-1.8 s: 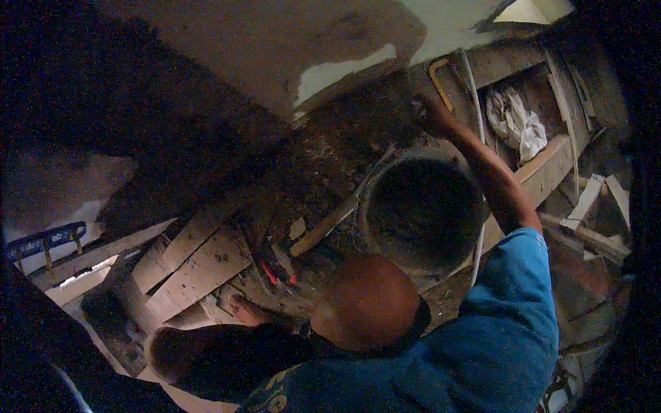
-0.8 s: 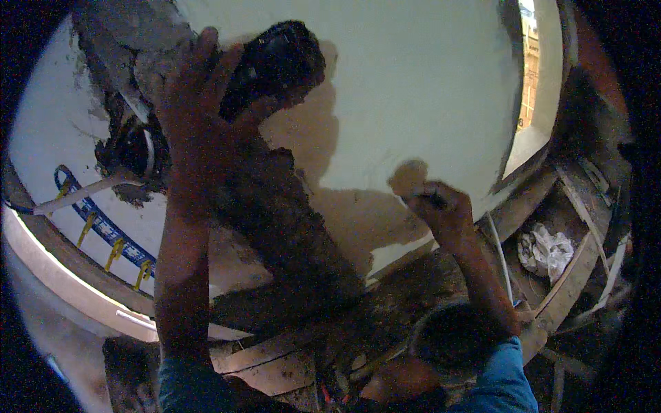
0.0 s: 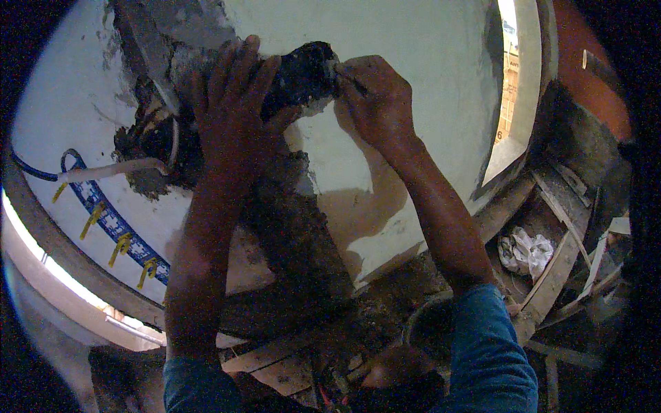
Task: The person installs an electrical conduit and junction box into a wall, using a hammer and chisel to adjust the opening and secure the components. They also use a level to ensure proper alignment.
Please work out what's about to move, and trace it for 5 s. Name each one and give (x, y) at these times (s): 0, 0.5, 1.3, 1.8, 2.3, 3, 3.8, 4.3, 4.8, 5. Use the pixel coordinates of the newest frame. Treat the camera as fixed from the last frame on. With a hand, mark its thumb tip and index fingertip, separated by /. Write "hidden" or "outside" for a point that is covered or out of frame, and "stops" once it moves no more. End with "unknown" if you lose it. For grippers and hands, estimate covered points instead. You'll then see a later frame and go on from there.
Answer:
small grey stone chip: (333, 69) (334, 58) (339, 79) (340, 75) (340, 60) (351, 86) hidden hidden hidden hidden
left hand: (291, 112)/(276, 59) (291, 110)/(279, 58) (298, 110)/(281, 58) (302, 109)/(281, 52) (292, 110)/(280, 56) (283, 182)/(288, 151) (299, 107)/(303, 86) (298, 111)/(308, 94) (304, 108)/(315, 81) (304, 124)/(317, 95)
right hand: (338, 81)/(339, 73) (340, 82)/(336, 70) (336, 85)/(343, 79) (338, 79)/(344, 78) (345, 73)/(349, 65) (348, 93)/(352, 79) (342, 81)/(337, 62) (340, 78)/(333, 59) (332, 75)/(337, 60) (324, 76)/(338, 58)

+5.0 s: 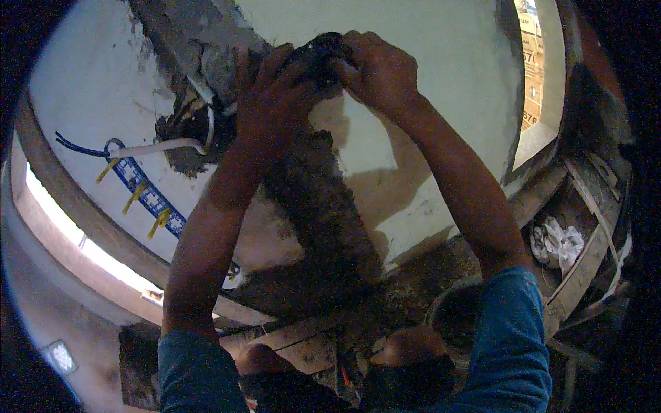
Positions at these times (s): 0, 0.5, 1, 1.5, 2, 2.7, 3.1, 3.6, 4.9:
left hand: (317, 108)/(327, 82) (312, 230)/(316, 208) (273, 272)/(276, 251) (112, 244)/(99, 232) (156, 222)/(132, 209) unknown
right hand: (334, 65)/(346, 49) (365, 194)/(374, 173) (391, 264)/(393, 256) (397, 309)/(406, 294) (382, 344)/(403, 332) (388, 331)/(411, 325) (411, 355)/(436, 347) (431, 370)/(455, 364) (386, 105)/(393, 91)

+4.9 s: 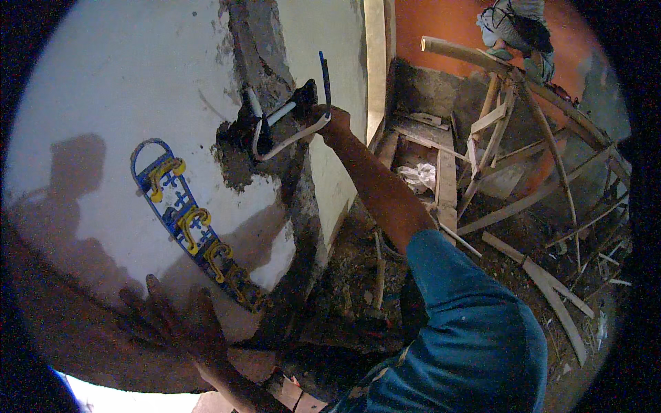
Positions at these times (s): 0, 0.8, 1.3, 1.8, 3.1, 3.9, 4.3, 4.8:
left hand: (191, 285)/(148, 277) (198, 297)/(156, 283) unknown
right hand: (309, 125)/(311, 116) (414, 232)/(422, 232) (418, 232)/(426, 230) (422, 231)/(433, 236) (421, 235)/(427, 229) (410, 237)/(411, 238) (411, 246)/(418, 239) (300, 125)/(314, 102)

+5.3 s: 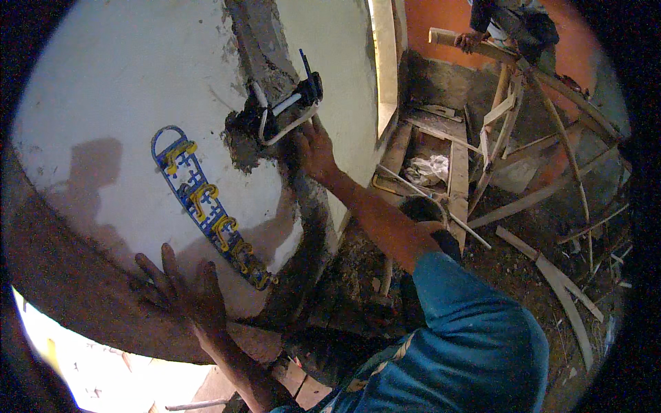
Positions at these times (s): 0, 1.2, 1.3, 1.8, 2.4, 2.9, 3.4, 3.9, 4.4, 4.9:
right hand: (296, 134)/(301, 111) (402, 222)/(406, 225) (403, 221)/(406, 223) (403, 221)/(407, 222) (406, 220)/(410, 222) stops

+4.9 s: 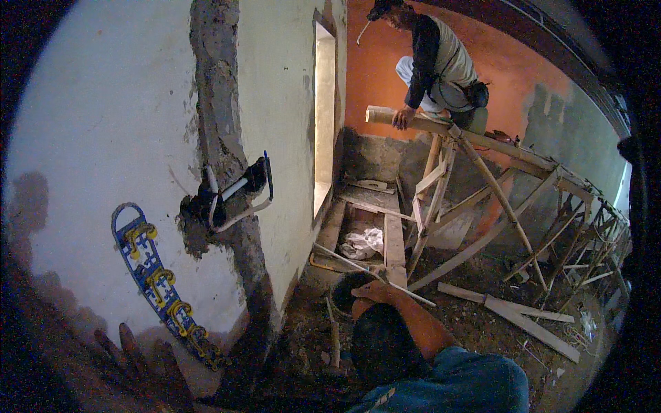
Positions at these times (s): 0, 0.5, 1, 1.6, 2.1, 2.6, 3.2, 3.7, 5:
left hand: (165, 341)/(125, 324) (165, 342)/(125, 324) (165, 343)/(124, 328) (165, 342)/(125, 324) (165, 342)/(125, 324) (166, 342)/(125, 323) (160, 343)/(119, 324) (154, 340)/(115, 320) (142, 346)/(94, 326)
right hand: (352, 293)/(357, 296) (353, 294)/(356, 294) (353, 293)/(357, 295) (352, 294)/(355, 296) (353, 294)/(358, 298) (354, 293)/(359, 298) (357, 292)/(361, 297) (337, 302)/(340, 304) (219, 217)/(225, 188)

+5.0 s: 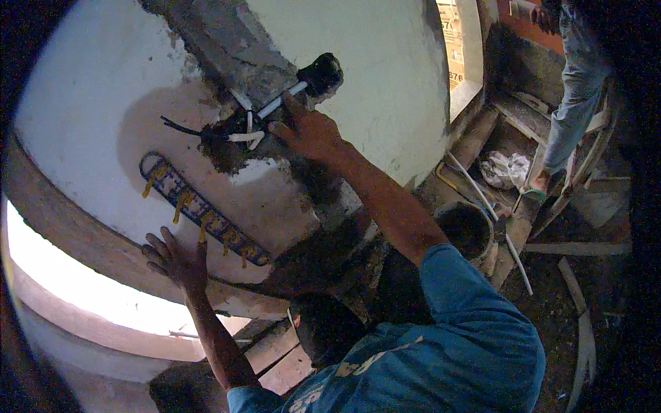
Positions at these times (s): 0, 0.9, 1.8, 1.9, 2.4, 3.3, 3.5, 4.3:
left hand: (201, 238)/(161, 226) (202, 238)/(159, 226) (196, 252)/(159, 240) (196, 253)/(159, 241) (197, 253)/(159, 242) (200, 243)/(159, 234) stops
right hand: (272, 129)/(290, 93) (288, 189)/(288, 155) (365, 278)/(355, 263) (368, 281)/(360, 266) (366, 283)/(360, 270) (345, 154)/(347, 149) (323, 113)/(334, 98) (297, 137)/(311, 103)

